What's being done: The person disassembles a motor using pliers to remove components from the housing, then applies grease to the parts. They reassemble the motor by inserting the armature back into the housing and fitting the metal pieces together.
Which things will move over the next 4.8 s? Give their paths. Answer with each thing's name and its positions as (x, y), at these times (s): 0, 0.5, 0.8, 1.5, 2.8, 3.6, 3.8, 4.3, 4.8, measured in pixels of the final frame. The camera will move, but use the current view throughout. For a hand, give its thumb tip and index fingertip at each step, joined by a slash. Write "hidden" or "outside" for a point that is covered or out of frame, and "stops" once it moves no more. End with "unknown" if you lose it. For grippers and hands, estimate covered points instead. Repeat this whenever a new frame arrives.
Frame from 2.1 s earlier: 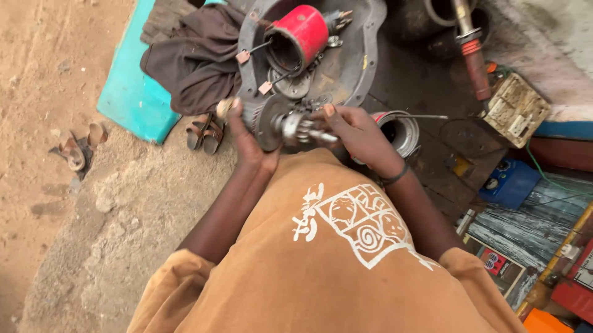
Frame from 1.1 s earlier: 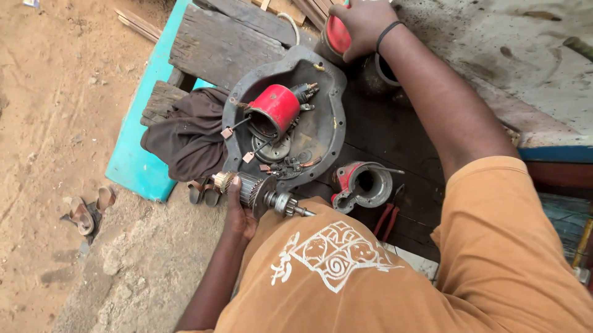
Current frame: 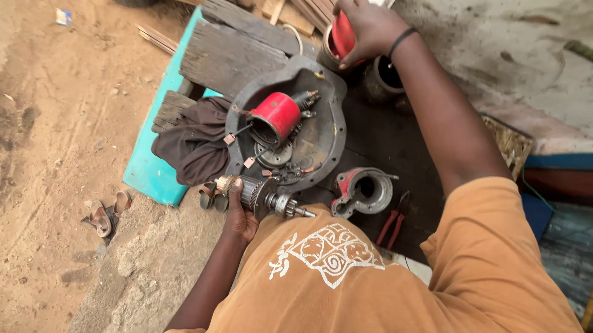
motor armature with pinion gear: (252, 193) (255, 195) (255, 197) (258, 196) (256, 198) (249, 199) (243, 198) (241, 210) (239, 211)
round red jar lid: (343, 34) (326, 141) (316, 123) stops
metal shift fork with plunger: (308, 115) (308, 115) (305, 119) (317, 113) (332, 135) (388, 38) (374, 30) (341, 39) (331, 43)
left hand: (238, 182)/(254, 182) (239, 185)/(248, 181) (242, 186)/(249, 183) (244, 188)/(254, 184) (243, 189)/(251, 184) (242, 191)/(251, 185) (232, 194)/(241, 187) (229, 202)/(239, 199) (231, 201)/(238, 202)
right hand: (348, 72)/(337, 22) (332, 160)/(328, 119) (305, 121)/(305, 110) (326, 119)/(331, 114) (345, 138)/(340, 128) (396, 34)/(415, 17) (385, 21)/(397, 2) (358, 10)/(354, 1) (345, 17)/(342, 8)

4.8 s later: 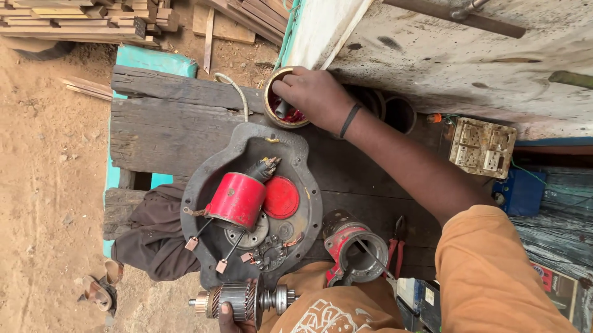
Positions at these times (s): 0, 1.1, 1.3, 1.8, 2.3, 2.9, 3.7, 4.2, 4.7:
motor armature with pinion gear: (237, 302) (242, 287) (239, 284) (249, 292) (311, 330) outside outside outside outside
metal shift fork with plunger: (283, 108) (368, 138) (425, 189) (513, 313) outside outside outside outside outside
left hand: (225, 301)/(233, 286) (227, 290)/(236, 273) (225, 286)/(233, 269) (242, 302)/(246, 268) outside/(313, 299) outside outside outside outside
right hand: (291, 96)/(283, 89) (378, 136)/(383, 131) (413, 199)/(435, 185) (488, 328)/(501, 293) outside outside outside outside outside

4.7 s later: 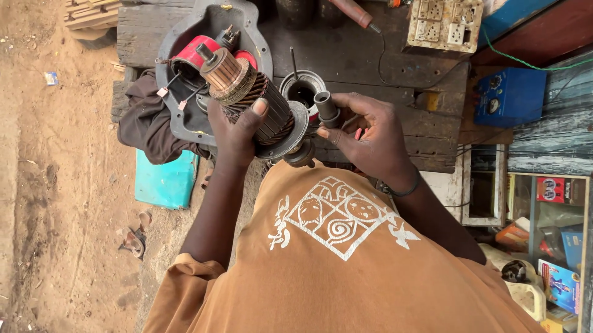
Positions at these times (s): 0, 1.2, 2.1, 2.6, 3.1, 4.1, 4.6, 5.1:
motor armature with pinion gear: (263, 107) (226, 95) (127, 184) (134, 184) (158, 173) (191, 122) (223, 60) outside
metal shift fork with plunger: (326, 111) (281, 93) (247, 103) (281, 110) (270, 106) (360, 77) (393, 94) (417, 110)
red and silver drive-end housing: (302, 93) (302, 93) (302, 93) (302, 93) (302, 93) (303, 83) stops
left hand: (261, 107)/(252, 79) (212, 83)/(217, 71) (108, 175)/(119, 164) (113, 176)/(123, 169) (147, 162)/(146, 157) (183, 113)/(180, 103) (246, 76)/(232, 49) (294, 27)/outside
right hand: (320, 134)/(322, 102) (280, 111)/(285, 85) (249, 108)/(247, 100) (277, 114)/(277, 103) (268, 112)/(272, 98) (355, 78)/(357, 67) (392, 105)/(391, 87) (412, 124)/(417, 103)

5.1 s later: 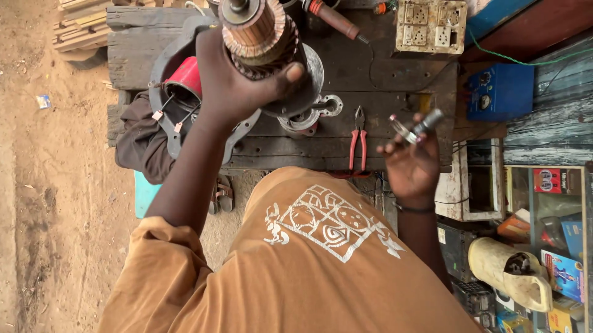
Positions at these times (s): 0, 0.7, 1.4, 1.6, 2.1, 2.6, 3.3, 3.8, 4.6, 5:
motor armature with pinion gear: (264, 46) (285, 75) (286, 85) (284, 87) (271, 75) (273, 77) (280, 82) (280, 77) (286, 92) (282, 95)
metal shift fork with plunger: (417, 130) (442, 152) (416, 148) (409, 140) (352, 111) (335, 101) (323, 102) (325, 101) (319, 106) (319, 106)
left hand: (295, 73)/(275, 37) (308, 100)/(297, 69) (305, 111)/(296, 74) (302, 112)/(294, 77) (283, 87)/(272, 55) (277, 82)/(268, 55) (297, 98)/(283, 73) (304, 102)/(291, 72) (307, 113)/(296, 88) (301, 114)/(291, 91)
right hand: (414, 144)/(416, 122) (440, 158)/(444, 147) (413, 151)/(422, 136) (400, 145)/(413, 131) (349, 122)/(362, 102) (329, 117)/(341, 93) (315, 117)/(324, 95) (316, 116)/(326, 94) (317, 118)/(318, 100) (318, 117)/(318, 98)

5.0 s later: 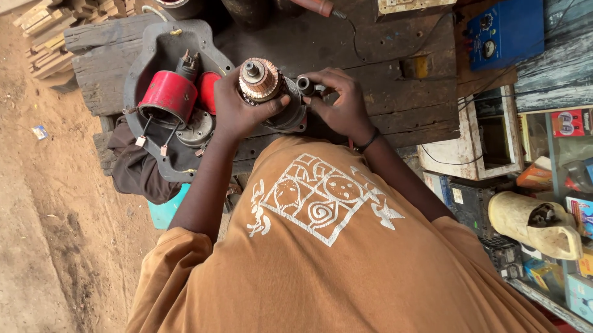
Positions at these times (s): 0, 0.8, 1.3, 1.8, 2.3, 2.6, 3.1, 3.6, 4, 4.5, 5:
motor armature with pinion gear: (262, 83) (255, 86) (262, 91) (269, 94) (273, 91) (273, 91) (272, 84) (277, 96) stops
left hand: (286, 100)/(271, 77) (277, 104)/(267, 73) (283, 111)/(270, 75) (288, 116)/(278, 77) (285, 122)/(288, 77) (282, 122)/(285, 76) (238, 64)/(284, 69) (244, 63)/(288, 81) (248, 66)/(289, 84) (254, 64)/(290, 85) (254, 65)/(291, 84)
right hand: (306, 98)/(302, 78) (305, 98)/(303, 76) (305, 104)/(299, 85) (312, 106)/(307, 89) (314, 104)/(311, 88) (311, 102)/(307, 87) stops

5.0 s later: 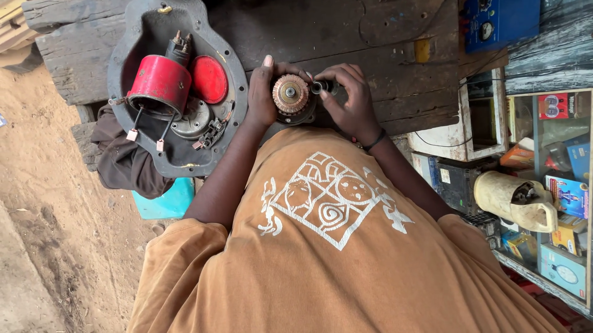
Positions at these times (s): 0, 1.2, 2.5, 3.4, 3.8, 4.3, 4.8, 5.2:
motor armature with pinion gear: (291, 95) (292, 90) (292, 90) (286, 90) (319, 61) (388, 29) (428, 33) (386, 55)
metal shift fork with plunger: (318, 88) (331, 81) hidden hidden hidden hidden hidden hidden
red and silver drive-end housing: (299, 111) (304, 106) (284, 107) (283, 100) (288, 85) (322, 79) (366, 79) (327, 88)
left hand: (265, 57)/(303, 77) (263, 57)/(303, 73) (306, 123)/(267, 74) (308, 113)/(268, 86) (306, 107)/(258, 59) (261, 98)/(290, 99) (289, 127)/(315, 109) (292, 120)/(294, 94)
right hand: (323, 93)/(320, 80) (322, 84)/(326, 72) (304, 112)/(286, 64) (278, 99)/(287, 67) (326, 57)/(334, 15) (450, 7)/outside (460, 30)/outside (431, 42)/outside

